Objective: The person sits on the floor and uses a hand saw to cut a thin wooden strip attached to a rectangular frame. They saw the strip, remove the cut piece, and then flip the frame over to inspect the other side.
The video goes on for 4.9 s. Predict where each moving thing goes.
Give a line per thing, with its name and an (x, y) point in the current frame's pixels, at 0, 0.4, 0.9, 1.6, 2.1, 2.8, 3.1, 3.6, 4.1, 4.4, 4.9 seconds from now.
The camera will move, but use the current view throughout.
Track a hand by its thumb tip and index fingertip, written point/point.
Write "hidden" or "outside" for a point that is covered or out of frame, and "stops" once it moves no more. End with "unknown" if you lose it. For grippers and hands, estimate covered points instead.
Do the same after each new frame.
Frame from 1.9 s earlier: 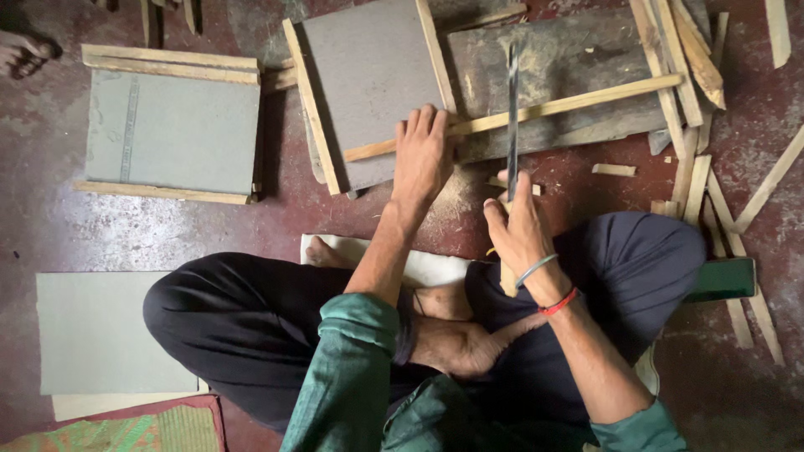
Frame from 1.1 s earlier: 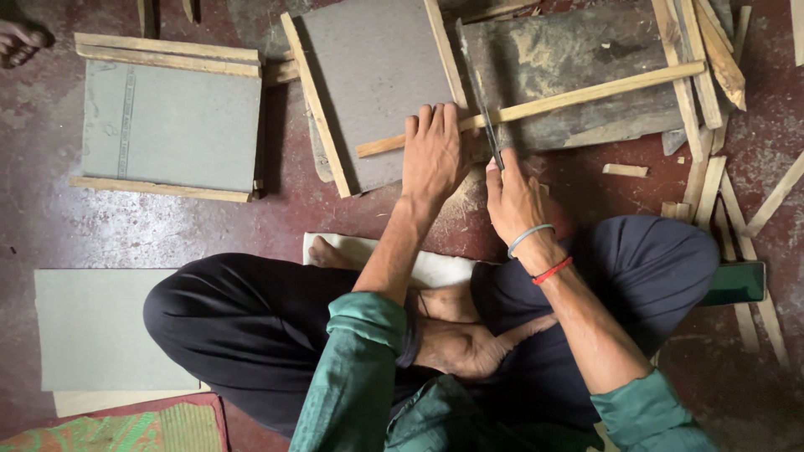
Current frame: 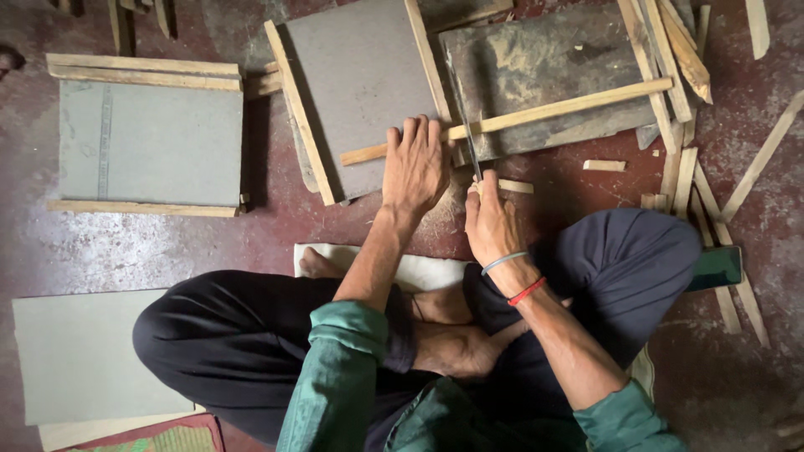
hand saw with wooden handle: (471, 146) (460, 104) (473, 155) (469, 150) (466, 112) (463, 105) (468, 120) (468, 168) (467, 141) (471, 165) (467, 155)
left hand: (451, 140)/(436, 131) (449, 141)/(435, 130) (452, 140)/(437, 128) (453, 140)/(440, 121) (451, 146)/(437, 130) (451, 155)/(439, 137) (452, 157)/(437, 137) (453, 156)/(435, 126) (449, 163)/(437, 147) stops
right hand: (470, 186)/(479, 176) (467, 173)/(476, 163) (469, 181)/(479, 170) (469, 169)/(480, 145) (467, 160)/(472, 151) (465, 161)/(475, 157) (464, 164)/(470, 159) (467, 189)/(477, 180) (465, 181)/(476, 169) (464, 189)/(471, 181) (465, 189)/(475, 176)

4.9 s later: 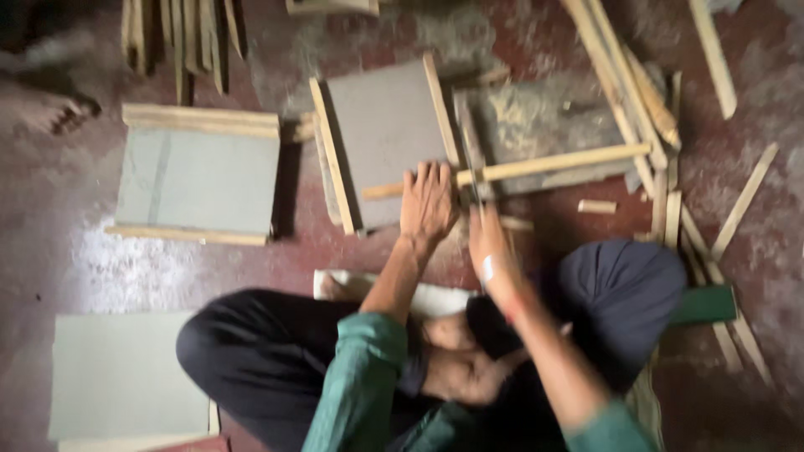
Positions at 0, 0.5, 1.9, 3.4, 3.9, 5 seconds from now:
hand saw with wooden handle: (475, 186) (472, 169) (471, 165) (480, 202) (472, 164) (481, 218)

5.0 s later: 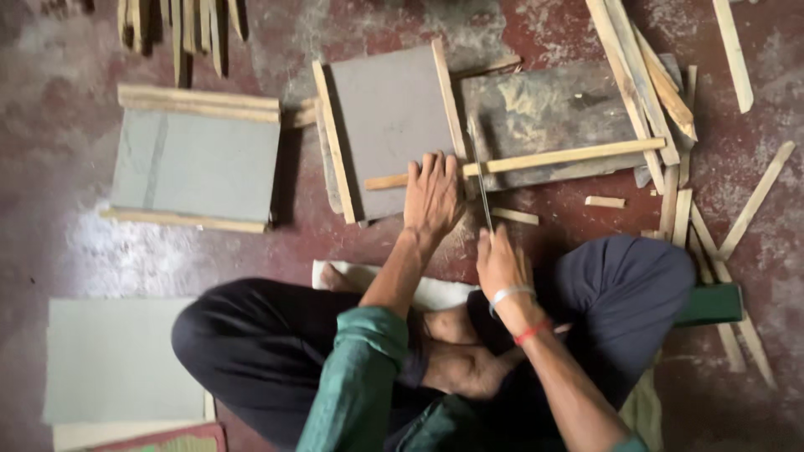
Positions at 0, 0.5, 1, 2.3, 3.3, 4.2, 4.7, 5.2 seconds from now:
hand saw with wooden handle: (485, 203) (475, 137) (486, 212) (486, 201) (486, 211) (472, 141) (479, 196) (473, 129)
right hand: (482, 204)/(490, 200) (475, 183)/(480, 183) (481, 209)/(491, 199) (481, 210)/(494, 196) (477, 212)/(489, 203) (474, 189)/(479, 203) (474, 198)/(482, 203) (472, 181)/(478, 183)

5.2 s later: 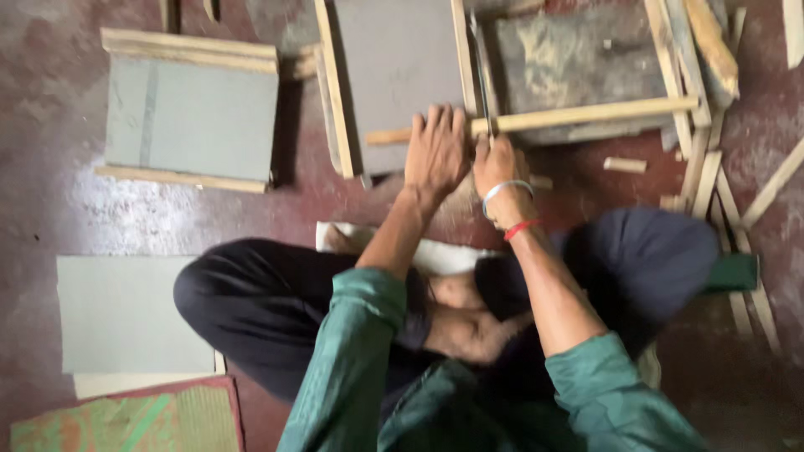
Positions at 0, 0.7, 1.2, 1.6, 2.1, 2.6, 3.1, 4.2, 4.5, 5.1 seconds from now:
hand saw with wooden handle: (485, 108) (489, 121) (486, 138) (485, 128) (485, 142) (497, 173) (487, 122) (490, 120) (485, 117) (489, 142)
right hand: (480, 163)/(487, 165) (482, 167)/(492, 172) (486, 191)/(494, 190) (484, 189)/(496, 191) (486, 191)/(500, 180) (489, 196)/(504, 181) (486, 188)/(493, 188) (484, 176)/(496, 177) (480, 168)/(493, 171) (483, 181)/(489, 176)

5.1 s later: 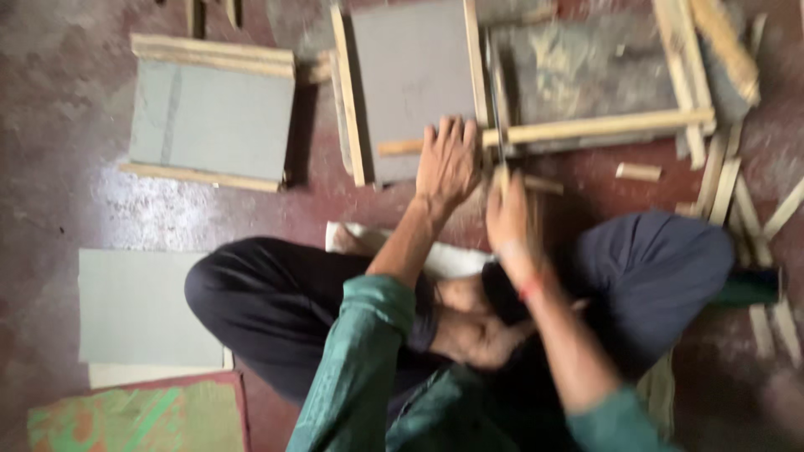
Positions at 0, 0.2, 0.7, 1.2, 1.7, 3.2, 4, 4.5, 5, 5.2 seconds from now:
hand saw with wooden handle: (500, 138) (498, 140) (497, 127) (500, 171) (490, 122) (499, 199) (496, 136) (496, 159) (494, 150) (496, 160)
right hand: (493, 179)/(500, 173) (492, 185)/(500, 177) (493, 172)/(500, 173) (492, 194)/(505, 174) (489, 187)/(496, 185) (490, 208)/(499, 189) (489, 192)/(498, 188) (489, 192)/(498, 183) (487, 189)/(492, 191) (488, 194)/(497, 188)

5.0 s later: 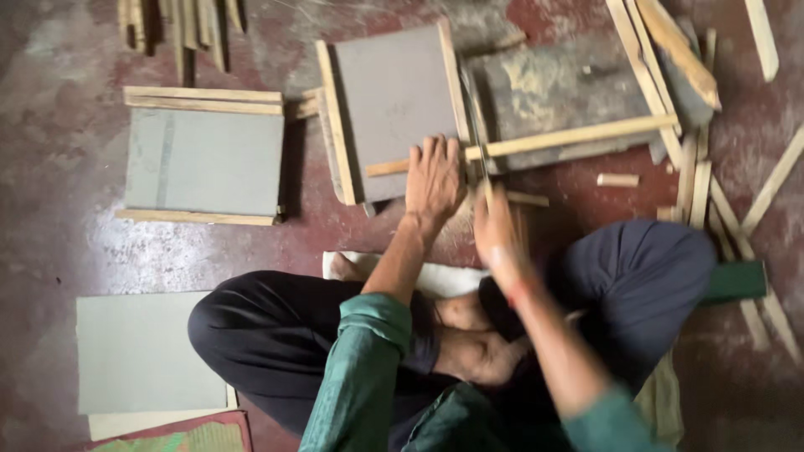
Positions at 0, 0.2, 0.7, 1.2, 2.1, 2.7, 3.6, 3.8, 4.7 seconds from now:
hand saw with wooden handle: (482, 158) (485, 167) (484, 146) (486, 163) (483, 122) (484, 138) (487, 185) (482, 144) (481, 125)
right hand: (478, 196)/(483, 197) (480, 200)/(489, 194) (480, 193)/(485, 194) (481, 206)/(489, 203) (483, 178)/(490, 183) (478, 185)/(484, 183) (482, 205)/(490, 199) (479, 197)/(487, 193) (480, 176)/(484, 181)

